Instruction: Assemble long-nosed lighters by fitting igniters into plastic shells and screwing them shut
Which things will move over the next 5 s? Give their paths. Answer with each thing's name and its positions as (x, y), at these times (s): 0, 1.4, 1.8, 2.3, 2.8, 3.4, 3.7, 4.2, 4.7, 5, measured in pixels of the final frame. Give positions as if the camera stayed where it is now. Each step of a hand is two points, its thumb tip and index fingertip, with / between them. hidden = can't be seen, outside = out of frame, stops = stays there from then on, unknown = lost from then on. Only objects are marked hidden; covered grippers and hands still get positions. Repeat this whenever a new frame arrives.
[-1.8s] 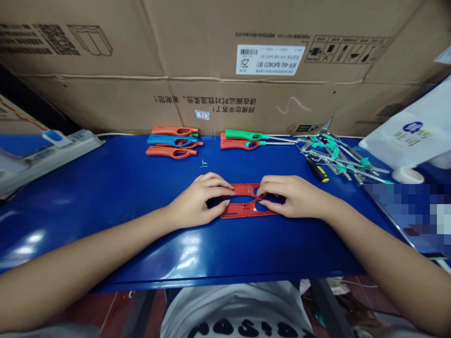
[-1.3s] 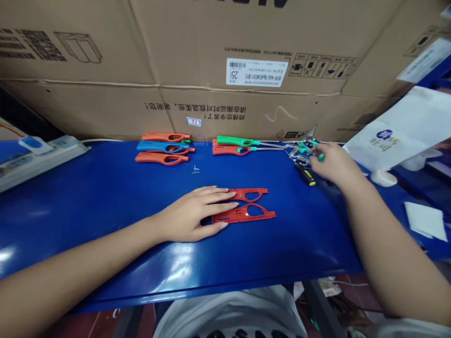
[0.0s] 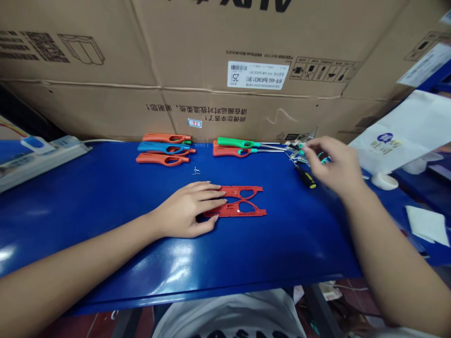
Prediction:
red lighter shell half: (235, 209) (226, 205) stops
metal igniter rod with wires and teal tip: (317, 157) (262, 190) (263, 193) (261, 198) (262, 196) (262, 199) (262, 201) (260, 204) stops
left hand: (215, 216)/(228, 204) (214, 213)/(217, 202) (212, 212)/(212, 202) (215, 195)/(221, 192) (218, 204)/(221, 202) (215, 203)/(222, 199) (217, 204)/(222, 201) stops
right hand: (306, 151)/(302, 151) (254, 191)/(258, 190) (257, 196)/(254, 195) (256, 202)/(252, 200) (259, 202)/(252, 196) (263, 202)/(252, 199) (260, 205)/(254, 202) (258, 207)/(252, 206) (256, 208)/(253, 207) (256, 210)/(253, 210)

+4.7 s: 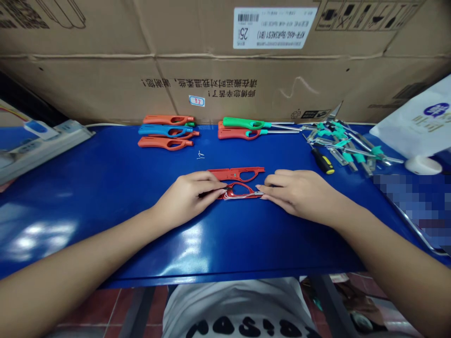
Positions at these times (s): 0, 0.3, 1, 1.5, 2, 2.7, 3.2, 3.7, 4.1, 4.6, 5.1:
red lighter shell half: (231, 192) (230, 192) (229, 195) (230, 197) (229, 199) (229, 200) stops
metal igniter rod with wires and teal tip: (271, 193) (272, 194) (269, 196) (270, 196) (270, 197) (269, 199) (269, 199) (269, 200) stops
left hand: (225, 192)/(231, 189) (224, 193)/(231, 189) (223, 196)/(230, 192) (224, 198)/(231, 193) (224, 201)/(231, 197) stops
right hand: (265, 195)/(261, 194) (265, 197)/(262, 196) (261, 196)/(260, 201) (258, 195)/(259, 198) (263, 202)/(265, 199) (264, 202)/(267, 201) (257, 199)/(263, 202) (253, 204)/(248, 200) (247, 205)/(245, 206) (249, 206)/(247, 207) (249, 204)/(243, 203)

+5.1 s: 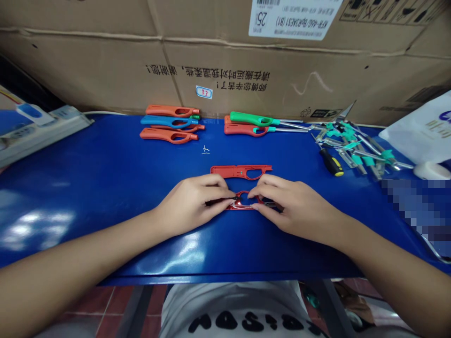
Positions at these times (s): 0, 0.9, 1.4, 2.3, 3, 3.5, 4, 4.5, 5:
metal igniter rod with wires and teal tip: (276, 204) (278, 204) (280, 205) (281, 203) (284, 202) stops
left hand: (231, 201)/(237, 198) (231, 202)/(238, 198) (230, 199)/(238, 198) (234, 207)/(243, 198) (236, 213)/(244, 201) (237, 213)/(244, 203) (237, 214)/(239, 203) (239, 214)/(245, 205) (235, 211)/(247, 193)
right hand: (257, 204)/(249, 202) (256, 197)/(258, 199) (255, 202)/(250, 202) (251, 200)/(246, 201) (257, 197)/(251, 201) (258, 198)/(252, 203) (255, 199)/(253, 203) (255, 198)/(252, 202) (305, 148)/(314, 155)

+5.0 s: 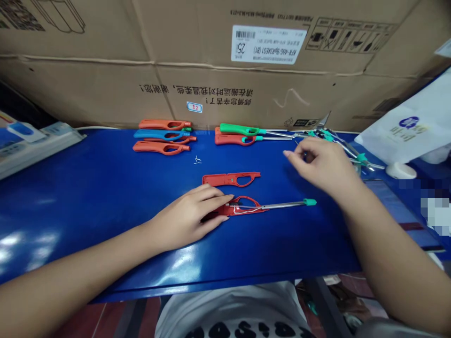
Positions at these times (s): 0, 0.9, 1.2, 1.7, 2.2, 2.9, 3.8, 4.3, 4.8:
teal plastic trigger: hidden hidden hidden (316, 146) (284, 161) (278, 169) (249, 198) (244, 199) (240, 201)
left hand: (226, 217)/(237, 200) (223, 216)/(238, 211) (223, 216)/(237, 212) (224, 216)/(238, 210) (224, 214)/(236, 210) (223, 213)/(237, 210) (224, 212)/(233, 211) (224, 212)/(233, 209) (225, 212)/(236, 206)
right hand: (287, 155)/(296, 162) (303, 141)/(305, 143) (312, 146)/(309, 140) (317, 147)/(311, 143) (284, 155)/(284, 155) (278, 173)/(278, 173) (257, 204)/(264, 205) (254, 203)/(257, 208) (252, 206)/(252, 211)

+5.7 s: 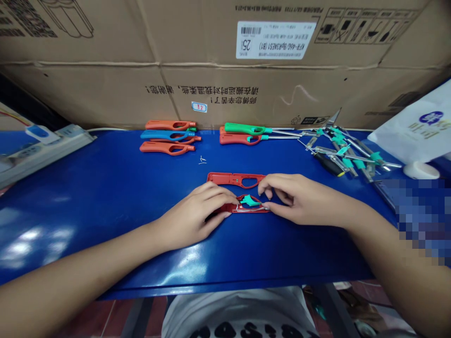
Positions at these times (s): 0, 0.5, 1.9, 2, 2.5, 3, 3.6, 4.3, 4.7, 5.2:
right hand: (267, 206)/(261, 201) (272, 208)/(276, 213) (255, 210)/(254, 210) (255, 210)/(254, 211) (254, 209)/(250, 210) (257, 218)/(256, 221) (254, 206)/(253, 203) (261, 201)/(258, 207) (260, 203)/(259, 206) (259, 207)/(256, 209)

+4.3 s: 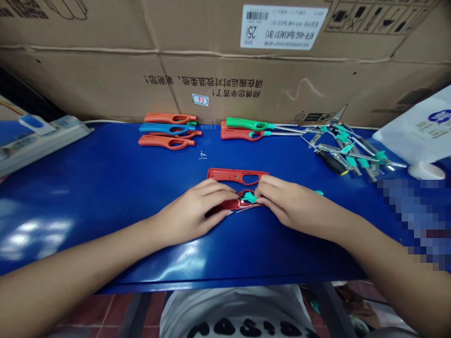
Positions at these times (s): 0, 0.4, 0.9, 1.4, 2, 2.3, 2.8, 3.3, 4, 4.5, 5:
left hand: (232, 211)/(244, 202) (232, 211)/(241, 200) (231, 211)/(243, 205) (231, 211)/(242, 203) (230, 211)/(243, 196) (229, 213)/(249, 206) (230, 214)/(248, 206) (233, 214)/(241, 204) (232, 213)/(239, 204) (230, 214)/(237, 204) (232, 212)/(235, 204)
right hand: (261, 198)/(259, 204) (261, 200)/(260, 204) (260, 205)/(256, 206) (257, 208)/(256, 209) (252, 208)/(253, 207) (252, 206)/(256, 206) (252, 203)/(255, 207) (255, 202)/(257, 207) (254, 202)/(257, 206) (258, 201)/(255, 205) (257, 197)/(254, 201)

